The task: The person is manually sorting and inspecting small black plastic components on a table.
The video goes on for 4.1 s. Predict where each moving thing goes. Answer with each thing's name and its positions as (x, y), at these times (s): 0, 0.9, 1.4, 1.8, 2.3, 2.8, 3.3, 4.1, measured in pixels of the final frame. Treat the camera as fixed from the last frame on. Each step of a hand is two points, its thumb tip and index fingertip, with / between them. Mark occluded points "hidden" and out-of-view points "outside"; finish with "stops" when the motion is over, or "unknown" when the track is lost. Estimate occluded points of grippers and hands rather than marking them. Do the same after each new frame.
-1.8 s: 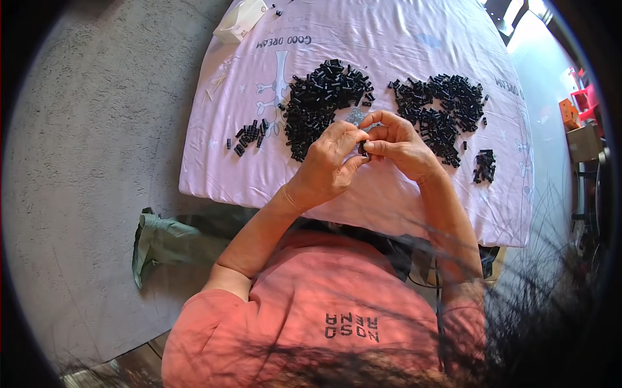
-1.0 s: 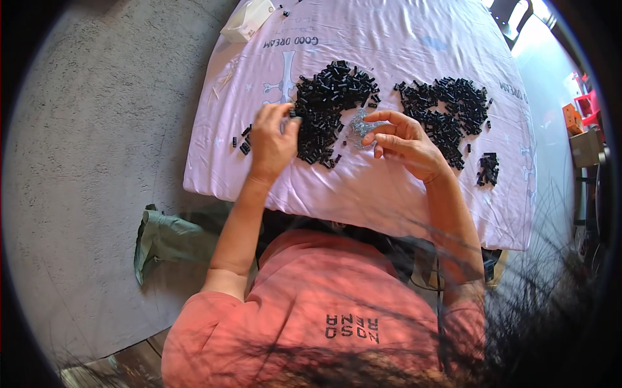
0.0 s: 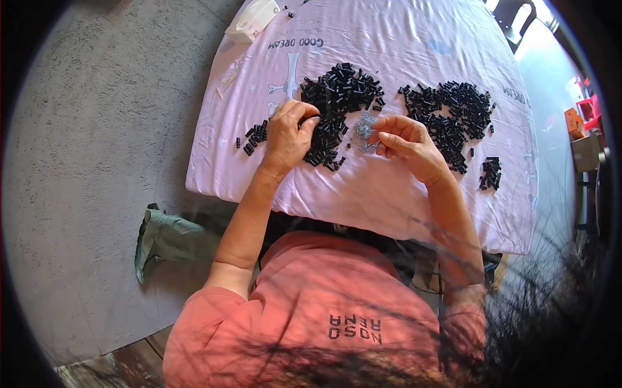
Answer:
small black plastic clip: (317, 118) (376, 129) (373, 134) stops
left hand: (315, 120)/(315, 114) (353, 153)/(356, 147) (353, 148)/(355, 145) (358, 149)/(359, 143) (362, 149)/(362, 140) (354, 144)/(357, 138) (358, 144)/(359, 136) (360, 146)/(363, 139)
right hand: (381, 134)/(373, 127) (381, 131)/(374, 126) (376, 138)/(370, 131) (373, 149)/(366, 135) (373, 149)/(366, 136) (371, 149)/(365, 136) (376, 136)/(371, 132) (372, 143)/(369, 135)

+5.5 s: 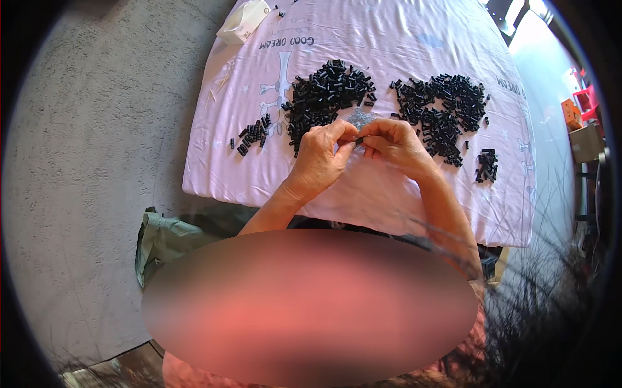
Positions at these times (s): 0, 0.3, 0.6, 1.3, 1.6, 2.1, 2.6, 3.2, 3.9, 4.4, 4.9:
left hand: (352, 143)/(353, 134) (349, 140)/(346, 132) (332, 156)/(330, 153) (347, 144)/(350, 137) (351, 144)/(351, 138) (353, 146)/(350, 145) (354, 149)/(351, 147) (353, 151)/(350, 150) (353, 157)/(347, 155) stops

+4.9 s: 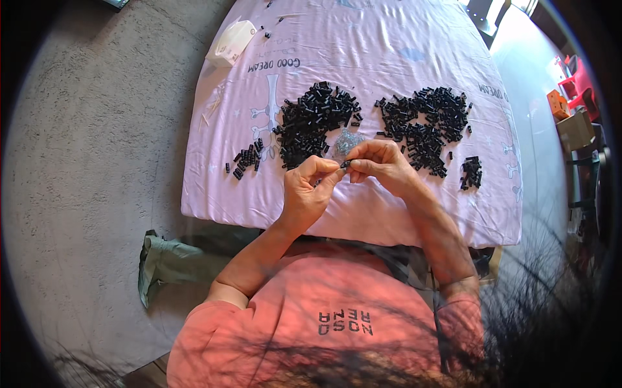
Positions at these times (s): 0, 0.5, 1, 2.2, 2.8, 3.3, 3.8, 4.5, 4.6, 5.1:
small black plastic clip: (345, 164) (347, 168) (348, 168) (315, 154) (254, 142) hidden hidden hidden hidden hidden
small black plastic clip: hidden hidden hidden hidden hidden (291, 142) (350, 156) (356, 146) (356, 146) (352, 157)
left hand: (339, 174)/(338, 172) (342, 176)/(339, 174) (345, 179)/(340, 167) (318, 162)/(313, 147) (260, 144)/(257, 134) (291, 146)/(289, 141) (343, 160)/(345, 152) (341, 171)/(345, 169) (340, 169)/(344, 167) (345, 161)/(341, 157)
right hand: (352, 162)/(346, 161) (353, 164)/(348, 163) (354, 163)/(348, 158) (356, 167)/(346, 148) (358, 158)/(351, 145) (359, 152)/(354, 143) (353, 157)/(353, 152) (360, 146)/(356, 142) (360, 146)/(356, 142) (356, 154)/(352, 153)

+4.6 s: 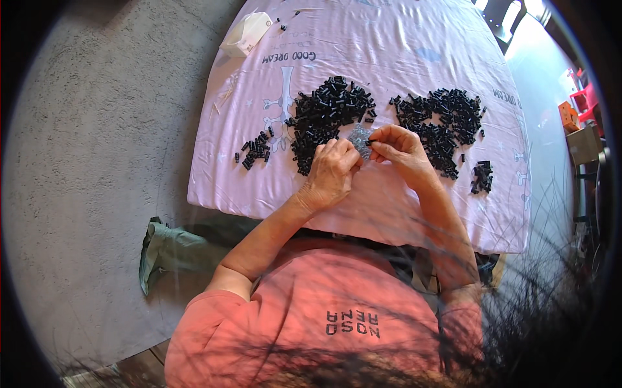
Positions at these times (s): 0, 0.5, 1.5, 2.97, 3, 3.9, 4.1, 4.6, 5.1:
small black plastic clip: (369, 143) (365, 153) (368, 149) (364, 153) (364, 154) (360, 158) (361, 159) (363, 168) (365, 171)
left hand: (352, 165)/(356, 163) (357, 157)/(354, 152) (305, 137)/(307, 132) (347, 159)/(352, 152) (348, 159)/(352, 153) (352, 163)/(352, 159) (357, 169)/(353, 160) (363, 181)/(365, 160) (367, 182)/(367, 165)
right hand: (374, 143)/(370, 139) (369, 151)/(365, 149) (373, 148)/(368, 146) (369, 152)/(365, 148) (369, 153)/(365, 149) (367, 157)/(362, 153) (368, 157)/(363, 153) (368, 163)/(360, 149) (368, 168)/(361, 154)

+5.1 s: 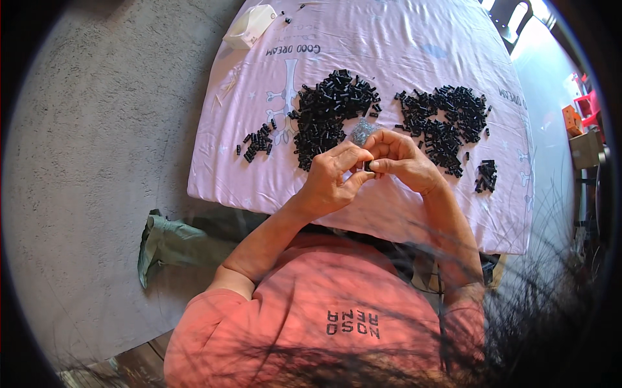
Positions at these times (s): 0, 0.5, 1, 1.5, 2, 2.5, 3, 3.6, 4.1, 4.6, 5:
small black plastic clip: (368, 166) (261, 135) hidden hidden hidden hidden hidden hidden hidden hidden hidden
small black plastic clip piece: hidden hidden hidden hidden hidden (368, 149) (373, 139) stops
left hand: (370, 177)/(370, 161) (268, 136)/(265, 126) (288, 120)/(293, 109) (292, 134)/(294, 125) (324, 150)/(332, 131) (338, 135)/(344, 124) (293, 117)/(297, 111) (311, 125)/(315, 121) (323, 138)/(325, 131) (326, 141)/(327, 135) (327, 135)/(325, 130)
right hand: (372, 163)/(364, 149) (373, 149)/(367, 139) (377, 147)/(369, 136) (374, 148)/(367, 138) (370, 152)/(365, 143) (369, 153)/(371, 147) (375, 146)/(370, 136) (379, 141)/(373, 131) stops

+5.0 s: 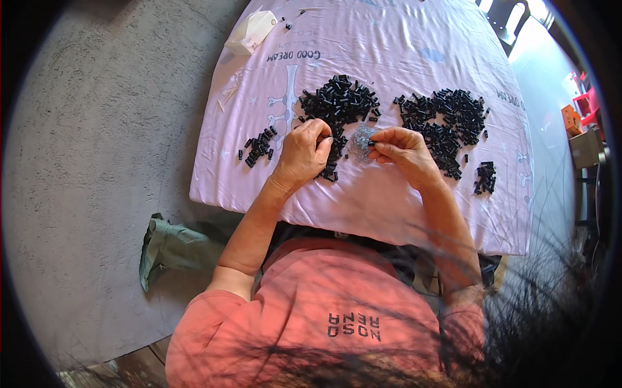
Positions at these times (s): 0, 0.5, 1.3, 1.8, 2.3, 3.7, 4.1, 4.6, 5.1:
left hand: (328, 139)/(325, 135) (343, 163)/(346, 158) (351, 160)/(354, 157) (349, 158)/(353, 155) (354, 164)/(354, 160) (354, 173)/(353, 167) (356, 159)/(358, 155) (358, 158)/(357, 153) (358, 160)/(359, 159)
right hand: (376, 145)/(371, 138) (383, 136)/(376, 132) (378, 141)/(372, 136) (378, 142)/(371, 137) (378, 142)/(371, 136) (374, 148)/(369, 145) (375, 148)/(367, 146) (374, 150)/(366, 148) (372, 153)/(364, 151)

